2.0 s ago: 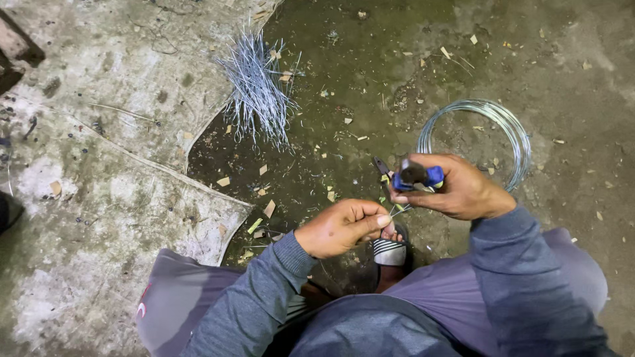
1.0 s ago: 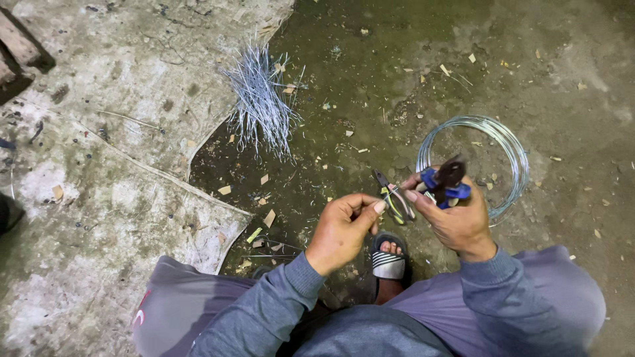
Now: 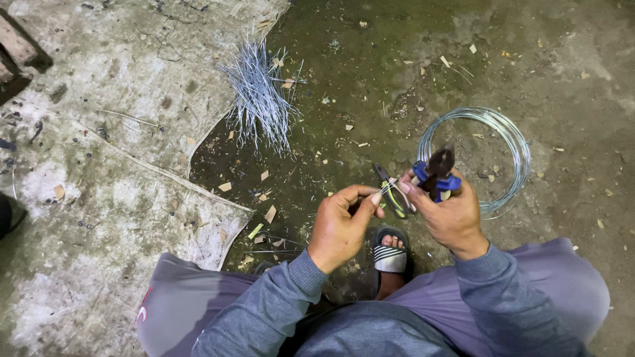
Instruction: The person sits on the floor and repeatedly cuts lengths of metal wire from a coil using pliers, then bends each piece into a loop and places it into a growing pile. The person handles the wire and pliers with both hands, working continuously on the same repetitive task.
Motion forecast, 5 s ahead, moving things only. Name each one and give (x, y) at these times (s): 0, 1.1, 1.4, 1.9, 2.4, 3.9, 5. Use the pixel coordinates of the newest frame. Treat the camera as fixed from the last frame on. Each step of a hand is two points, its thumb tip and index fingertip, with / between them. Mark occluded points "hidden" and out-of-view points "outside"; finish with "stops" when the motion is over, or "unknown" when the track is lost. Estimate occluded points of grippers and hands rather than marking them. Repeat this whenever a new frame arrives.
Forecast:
blue-handled pliers: (437, 176) (455, 173) (466, 171) (445, 162) (452, 164) (474, 164) (404, 184)
bunch of looped wire strands: (382, 192) (393, 215) (384, 200) (381, 195) (381, 196) (391, 208) (360, 188)
left hand: (376, 199)/(382, 199) (389, 226)/(397, 231) (384, 210)/(391, 210) (379, 207)/(384, 211) (381, 201)/(379, 191) (390, 213)/(399, 211) (364, 195)/(372, 179)
right hand: (405, 187)/(408, 179) (425, 197)/(424, 180) (428, 191)/(426, 177) (407, 181)/(411, 167) (402, 183)/(409, 173) (412, 194)/(412, 186) (391, 201)/(399, 201)

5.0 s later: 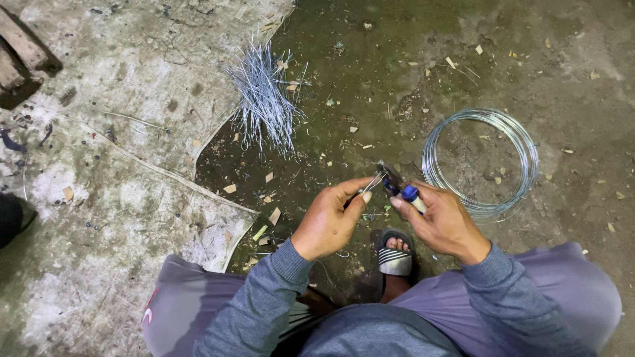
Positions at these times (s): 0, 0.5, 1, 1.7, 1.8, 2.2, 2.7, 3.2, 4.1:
blue-handled pliers: (403, 190) (403, 189) (389, 195) (373, 233) stops
bunch of looped wire strands: (363, 190) (366, 191) (308, 171) (307, 192) (310, 192) (327, 169) (324, 180) (320, 186) (343, 173)
left hand: (368, 197)/(375, 181) (367, 199)/(377, 183) (302, 145)/(311, 130) (258, 146)/(262, 137) (257, 146)/(259, 137) (326, 171)/(331, 162) (304, 155)/(314, 149) (291, 149)/(297, 145) (270, 152)/(275, 149)
right hand: (395, 203)/(403, 203) (397, 202)/(407, 202) (388, 208)/(398, 210) (342, 233)/(337, 242) (353, 228)/(348, 240) (359, 211)/(352, 224) (369, 225)/(375, 244) (360, 233)/(358, 230) (383, 215)/(377, 220)

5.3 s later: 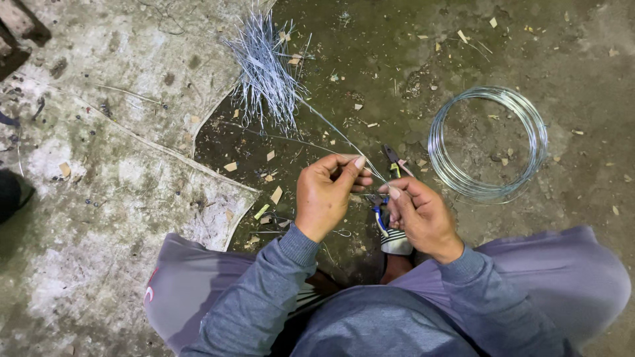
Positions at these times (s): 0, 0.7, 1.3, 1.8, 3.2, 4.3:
bunch of looped wire strands: (347, 147) (347, 137) (335, 154) (315, 185) (330, 204) hidden
left hand: (359, 161)/(365, 161) (358, 161)/(363, 163) (342, 163)/(350, 167) (279, 146)/(288, 148) (249, 163)/(256, 160) (180, 119)/(203, 121)
right hand: (393, 192)/(382, 190) (393, 185)/(384, 198) (379, 197)/(382, 197) (353, 226)/(363, 229) (397, 251)/(405, 248) (307, 118)/(317, 108)

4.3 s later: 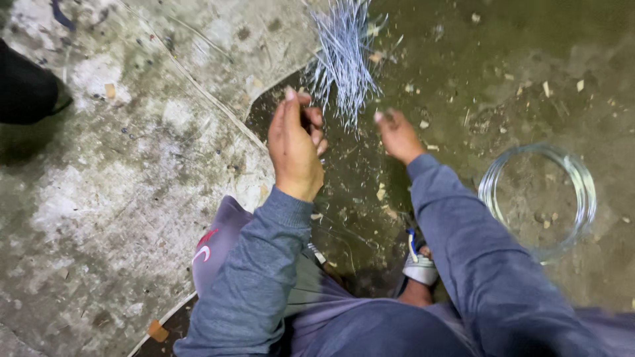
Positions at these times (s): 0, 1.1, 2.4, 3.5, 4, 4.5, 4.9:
coil of silver wire: (537, 202) (537, 202) (538, 193) (496, 185) (495, 177) stops
straight wire piece with loop: (322, 222) (322, 222) (322, 222) (307, 221) (312, 218) (311, 217) (324, 210)
long curved wire piece: hidden hidden hidden hidden hidden (422, 174) (525, 134)
left hand: (287, 90)/(307, 99) (423, 182)/(413, 181) (355, 229)/(356, 228) (362, 226)/(358, 228) (364, 228)/(360, 226) (365, 229)/(361, 228) (386, 217)/(382, 216)
right hand: (378, 118)/(389, 110) (513, 246)/(512, 250) (472, 202)/(481, 194) (498, 239)/(499, 242) (499, 253)/(500, 261) (489, 250)/(487, 260) (540, 241)/(549, 242)

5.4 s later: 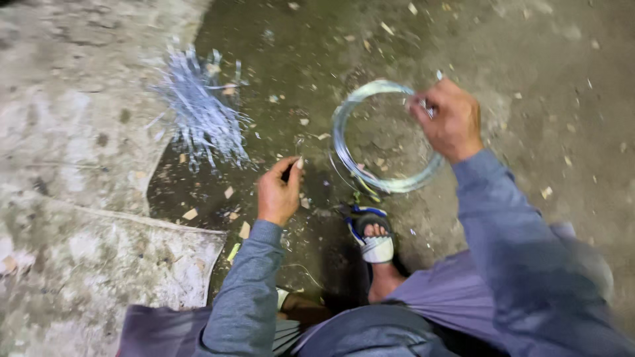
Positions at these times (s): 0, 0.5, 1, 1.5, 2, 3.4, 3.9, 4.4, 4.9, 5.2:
straight wire piece with loop: (297, 169) (259, 188) (275, 229) (294, 236) (288, 245) (292, 231) (283, 237) (288, 245) (286, 241) (291, 245)
long curved wire piece: (343, 178) (297, 183) (324, 210) (427, 181) (429, 199) (441, 193) (421, 196) (412, 251) (434, 212) (416, 258)
left hand: (299, 166)/(299, 162) (263, 193)/(269, 178) (285, 208)/(297, 198) (315, 228)/(320, 219) (310, 231)/(302, 223) (308, 219)/(312, 212) (298, 223)/(297, 214) (308, 233)/(309, 224) (309, 227)/(308, 217) (312, 234)/(309, 228)
right hand: (415, 107)/(416, 101) (322, 216)/(320, 208) (308, 232)/(307, 225) (337, 199)/(333, 196) (343, 191)/(342, 191) (343, 200)/(337, 197) (319, 236)/(316, 226) (318, 217)/(319, 209) (334, 226)/(330, 222) (331, 225)/(332, 216)

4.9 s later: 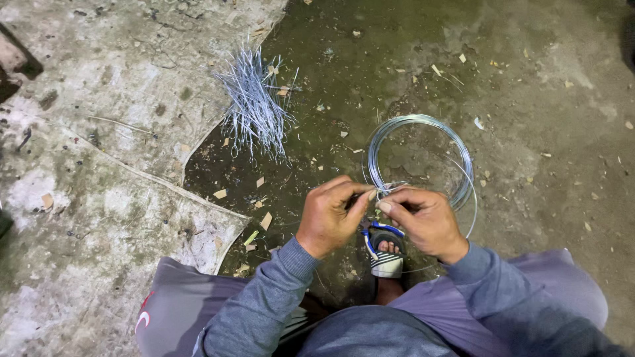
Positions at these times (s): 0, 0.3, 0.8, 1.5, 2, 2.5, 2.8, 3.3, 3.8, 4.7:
straight wire piece with loop: (355, 196) (356, 203) (357, 208) (343, 210) (345, 219) (347, 214) (323, 213) (337, 221) (332, 221) (331, 217)
long curved wire piece: (474, 216) (453, 257) (491, 227) (479, 229) (473, 266) (482, 235) (462, 227) (453, 272) (470, 265) (454, 278)
left hand: (370, 196)/(370, 188) (370, 204)/(369, 198) (376, 209)/(378, 200) (372, 204)/(374, 197) (383, 222)/(386, 214) (382, 215)/(384, 207) (376, 215)/(384, 204) (388, 221)/(386, 212) (391, 232)/(392, 224) (387, 231)/(388, 226)
right hand: (385, 207)/(380, 204) (389, 198)/(391, 191) (390, 206)/(383, 205) (389, 212)/(393, 206) (397, 210)/(395, 209) (397, 215)/(390, 219) (396, 218)/(390, 221) (402, 229)/(401, 212) (403, 225)/(409, 230) (406, 235)/(408, 226)

